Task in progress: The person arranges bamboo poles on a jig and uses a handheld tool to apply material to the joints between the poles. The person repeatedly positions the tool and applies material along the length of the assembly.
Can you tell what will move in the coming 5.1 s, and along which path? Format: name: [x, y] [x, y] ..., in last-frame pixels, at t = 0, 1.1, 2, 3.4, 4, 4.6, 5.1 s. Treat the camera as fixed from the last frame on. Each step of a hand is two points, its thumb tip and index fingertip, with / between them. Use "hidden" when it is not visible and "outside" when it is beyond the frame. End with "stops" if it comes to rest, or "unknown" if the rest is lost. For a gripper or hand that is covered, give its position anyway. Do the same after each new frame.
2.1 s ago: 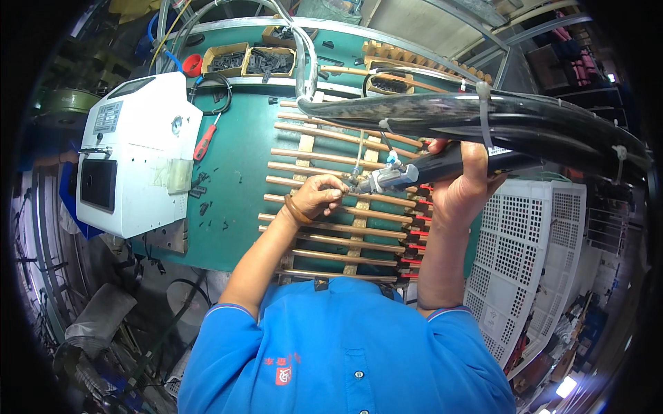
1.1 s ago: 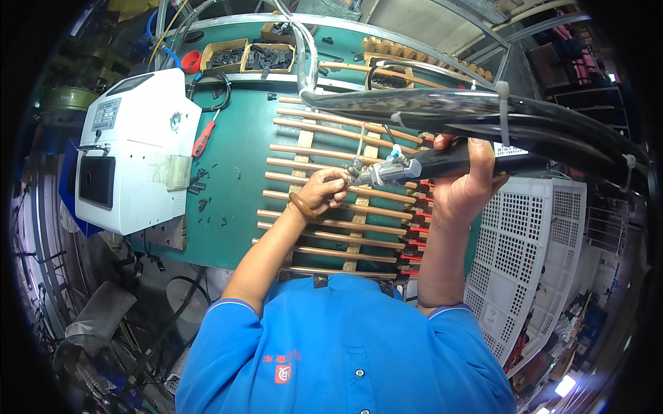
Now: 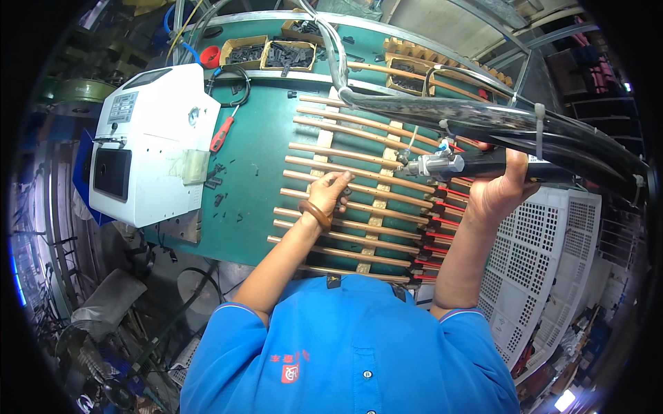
black electric screwdriver with feed hoses: [495, 165] [495, 157] [481, 134] [462, 103] [459, 99] stops
small black plastic clip: [345, 190] [379, 233] [377, 140] [391, 116] [387, 119] stops
left hand: [349, 173]/[352, 179] [362, 238]/[367, 236] [367, 161]/[362, 146] [377, 131]/[381, 124] stops
right hand: [506, 147]/[530, 135] [511, 130]/[518, 124] [501, 117]/[509, 112] [463, 78]/[473, 71] [464, 74]/[472, 67] [461, 74]/[465, 69] [459, 75]/[463, 70]

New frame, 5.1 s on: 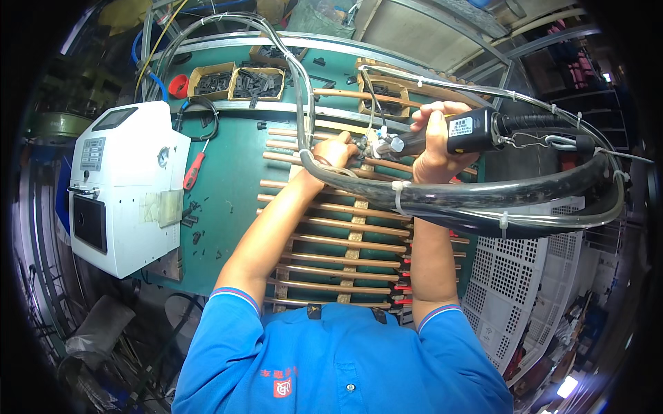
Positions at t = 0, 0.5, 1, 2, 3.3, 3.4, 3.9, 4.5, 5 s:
black electric screwdriver with feed hoses: [430, 139] [424, 139] [413, 140] [404, 133] [483, 184] [481, 189] [468, 191] stops
small black plastic clip: [356, 160] [354, 161] [350, 151] [345, 148] [359, 177] stops
small black plastic clip: hidden hidden hidden hidden [333, 207] [331, 204] [328, 203] [327, 189] [322, 191]
left hand: [353, 161]/[349, 155] [352, 160]/[347, 150] [350, 154]/[344, 143] [349, 151]/[344, 144] [327, 188]/[339, 194] [323, 185]/[341, 191] [331, 207]/[341, 193] [326, 200]/[330, 187] [318, 194]/[320, 183]
right hand: [435, 111]/[440, 105] [427, 112]/[433, 106] [412, 112]/[424, 106] [402, 109]/[418, 97] [507, 151]/[515, 140] [504, 158]/[514, 146] [479, 161]/[501, 153] [486, 161]/[509, 149] [483, 161]/[506, 147]

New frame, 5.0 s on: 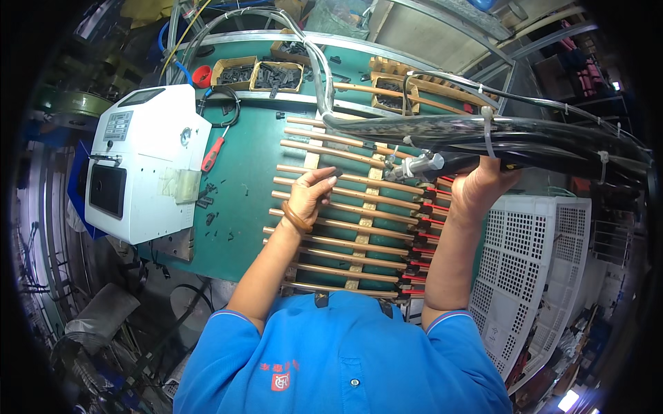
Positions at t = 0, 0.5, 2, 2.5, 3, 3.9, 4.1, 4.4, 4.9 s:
black electric screwdriver with feed hoses: [472, 161] [474, 162] [464, 159] [464, 156] [464, 135] [437, 139] [434, 137] [429, 138] [416, 141]
small black plastic clip: [336, 176] [337, 175] hidden hidden hidden [367, 153] stops
left hand: [332, 178]/[335, 169] [330, 175]/[336, 168] [340, 325]/[349, 315] [336, 286]/[345, 278] [358, 156]/[364, 152] [364, 162]/[364, 159] [363, 162]/[363, 158] [360, 164]/[362, 158] [356, 158]/[352, 155]
right hand: [482, 136]/[503, 124] [483, 137]/[508, 125] [482, 141]/[490, 130] [475, 133]/[486, 122] [470, 113]/[479, 104] [439, 116]/[452, 105] [437, 116]/[449, 106] [432, 112]/[448, 105] [416, 115]/[429, 108]

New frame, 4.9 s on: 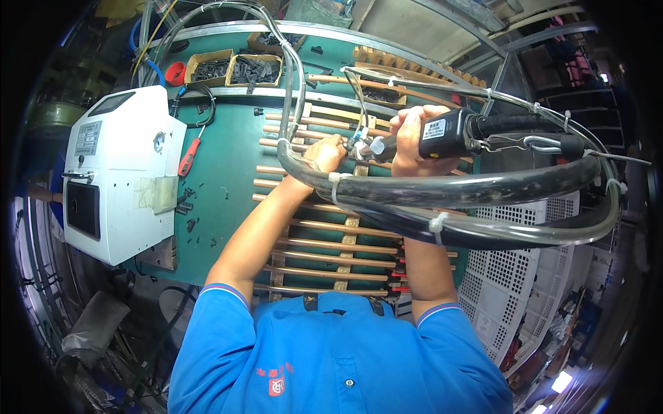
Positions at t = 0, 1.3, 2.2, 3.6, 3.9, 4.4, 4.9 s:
black electric screwdriver with feed hoses: [409, 143] [399, 144] [489, 128] [455, 181] [437, 179] [430, 174] [425, 169]
small black plastic clip: hidden hidden [325, 165] [341, 177] [347, 174] [350, 178] [348, 181]
left hand: [340, 154]/[336, 151] [346, 154]/[344, 146] [321, 155]/[328, 149] [336, 181]/[337, 173] [339, 179]/[343, 172] [342, 179]/[343, 174] [339, 182]/[342, 180]
right hand: [410, 114]/[423, 107] [396, 118]/[413, 101] [508, 94]/[513, 88] [471, 148]/[489, 141] [445, 152]/[470, 140] [441, 152]/[462, 141] [431, 146]/[445, 137]

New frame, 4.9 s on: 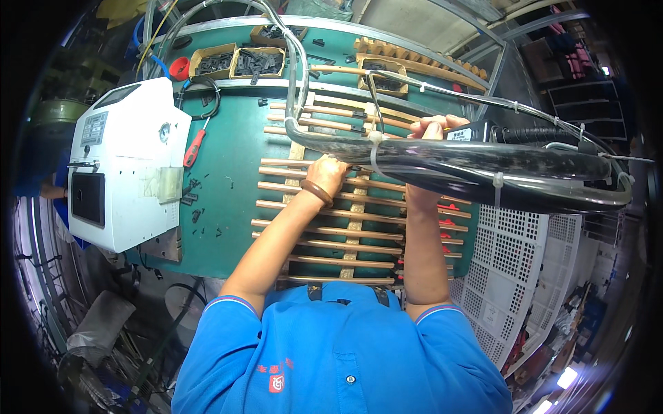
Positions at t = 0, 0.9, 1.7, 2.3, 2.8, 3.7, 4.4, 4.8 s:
black electric screwdriver with feed hoses: [427, 147] [402, 150] [497, 156] [484, 169] [490, 174] [483, 174] [470, 190] [472, 205]
left hand: [343, 170]/[346, 168] [354, 161]/[357, 157] [322, 187]/[330, 177] [312, 190]/[318, 182] [192, 218]/[195, 212] [201, 209]/[196, 207] [338, 216]/[339, 211] [352, 215]/[355, 208]
right hand: [432, 125]/[445, 115] [404, 136]/[412, 124] [514, 124]/[523, 112] [499, 127]/[511, 115] [511, 133]/[518, 119] [507, 135]/[513, 122] [485, 152]/[496, 128] [486, 171]/[500, 146]

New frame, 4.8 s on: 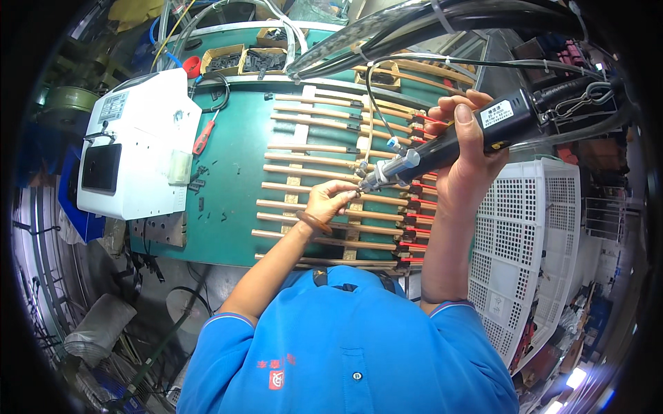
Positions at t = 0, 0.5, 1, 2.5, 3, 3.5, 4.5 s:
black electric screwdriver with feed hoses: [456, 143] [457, 147] [451, 149] [463, 149] [463, 146] [461, 138] [440, 131]
small black plastic clip: hidden hidden hidden [336, 189] [334, 233] [333, 274] [348, 161]
left hand: [353, 193]/[355, 187] [356, 193]/[357, 196] [353, 191]/[359, 200] [332, 195]/[334, 187] [336, 283]/[350, 277] [326, 278]/[331, 270] [345, 164]/[346, 157]
right hand: [460, 107]/[472, 92] [463, 115]/[474, 98] [457, 114]/[470, 97] [467, 118]/[479, 104] [471, 115]/[481, 104] [469, 107]/[479, 95] [447, 101]/[458, 89]

